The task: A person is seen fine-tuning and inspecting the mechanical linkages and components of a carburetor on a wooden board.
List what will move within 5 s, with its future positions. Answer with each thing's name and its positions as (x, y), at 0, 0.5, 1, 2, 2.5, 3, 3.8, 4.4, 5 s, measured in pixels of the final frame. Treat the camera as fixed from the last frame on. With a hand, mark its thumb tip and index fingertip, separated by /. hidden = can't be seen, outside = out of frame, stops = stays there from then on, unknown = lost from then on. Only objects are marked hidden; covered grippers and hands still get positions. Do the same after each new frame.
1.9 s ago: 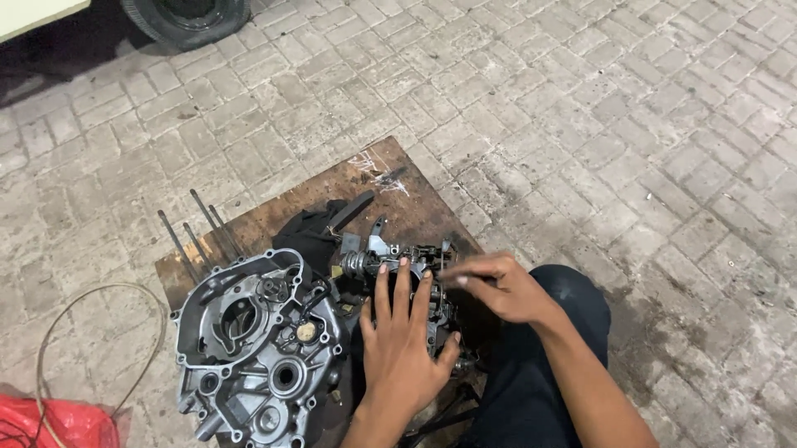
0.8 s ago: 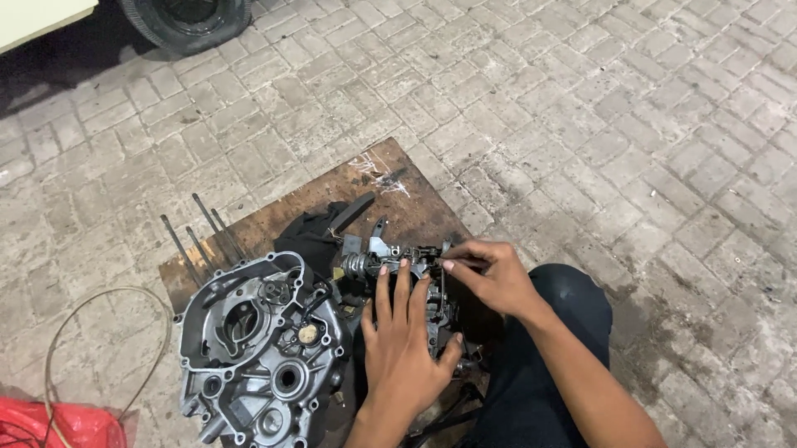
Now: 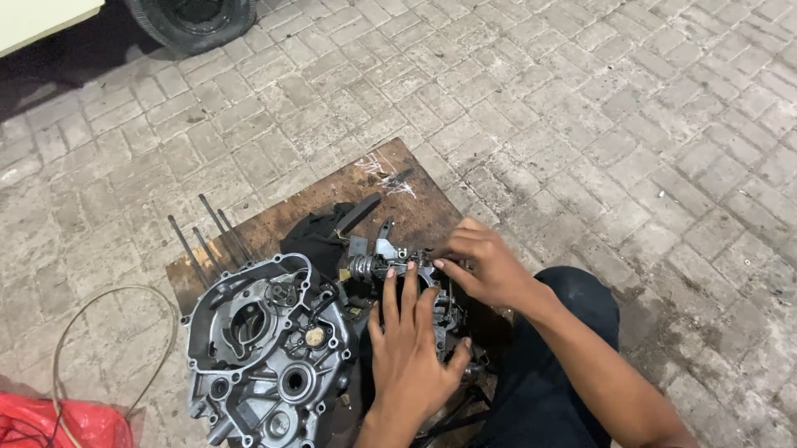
small thin brown tool: (448, 259) (445, 263) (445, 261) (451, 264) (450, 262) (445, 255) (449, 252) (451, 256) (469, 248)
left hand: (464, 342)/(430, 294) (466, 344)/(430, 282) (466, 343)/(429, 277) stops
right hand: (438, 266)/(435, 263) (438, 270)/(434, 269) (441, 266)/(431, 263) (449, 274)/(442, 269) (447, 274)/(441, 265) (435, 257)/(438, 259) (442, 267)/(429, 251) (441, 264)/(434, 261) (460, 254)/(456, 247)

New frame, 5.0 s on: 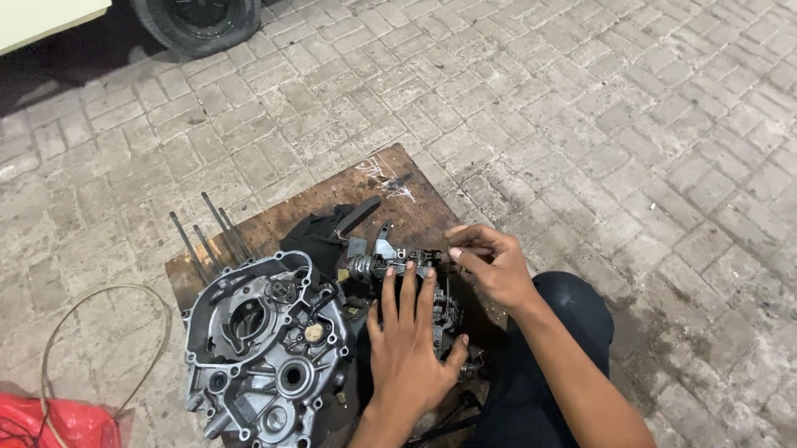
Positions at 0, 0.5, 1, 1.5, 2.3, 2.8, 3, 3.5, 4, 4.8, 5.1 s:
small thin brown tool: (466, 250) (447, 254) (446, 253) (441, 255) (441, 254) (446, 250) (445, 251) (447, 249) (456, 254) stops
right hand: (457, 255)/(454, 249) (434, 265)/(429, 259) (434, 264)/(434, 261) (429, 266)/(428, 263) (443, 270)/(430, 264) (436, 261)/(432, 257) (445, 265)/(437, 258) (440, 260)/(434, 253) (450, 266)/(447, 260) (451, 261)/(453, 252) (451, 260)/(453, 255)

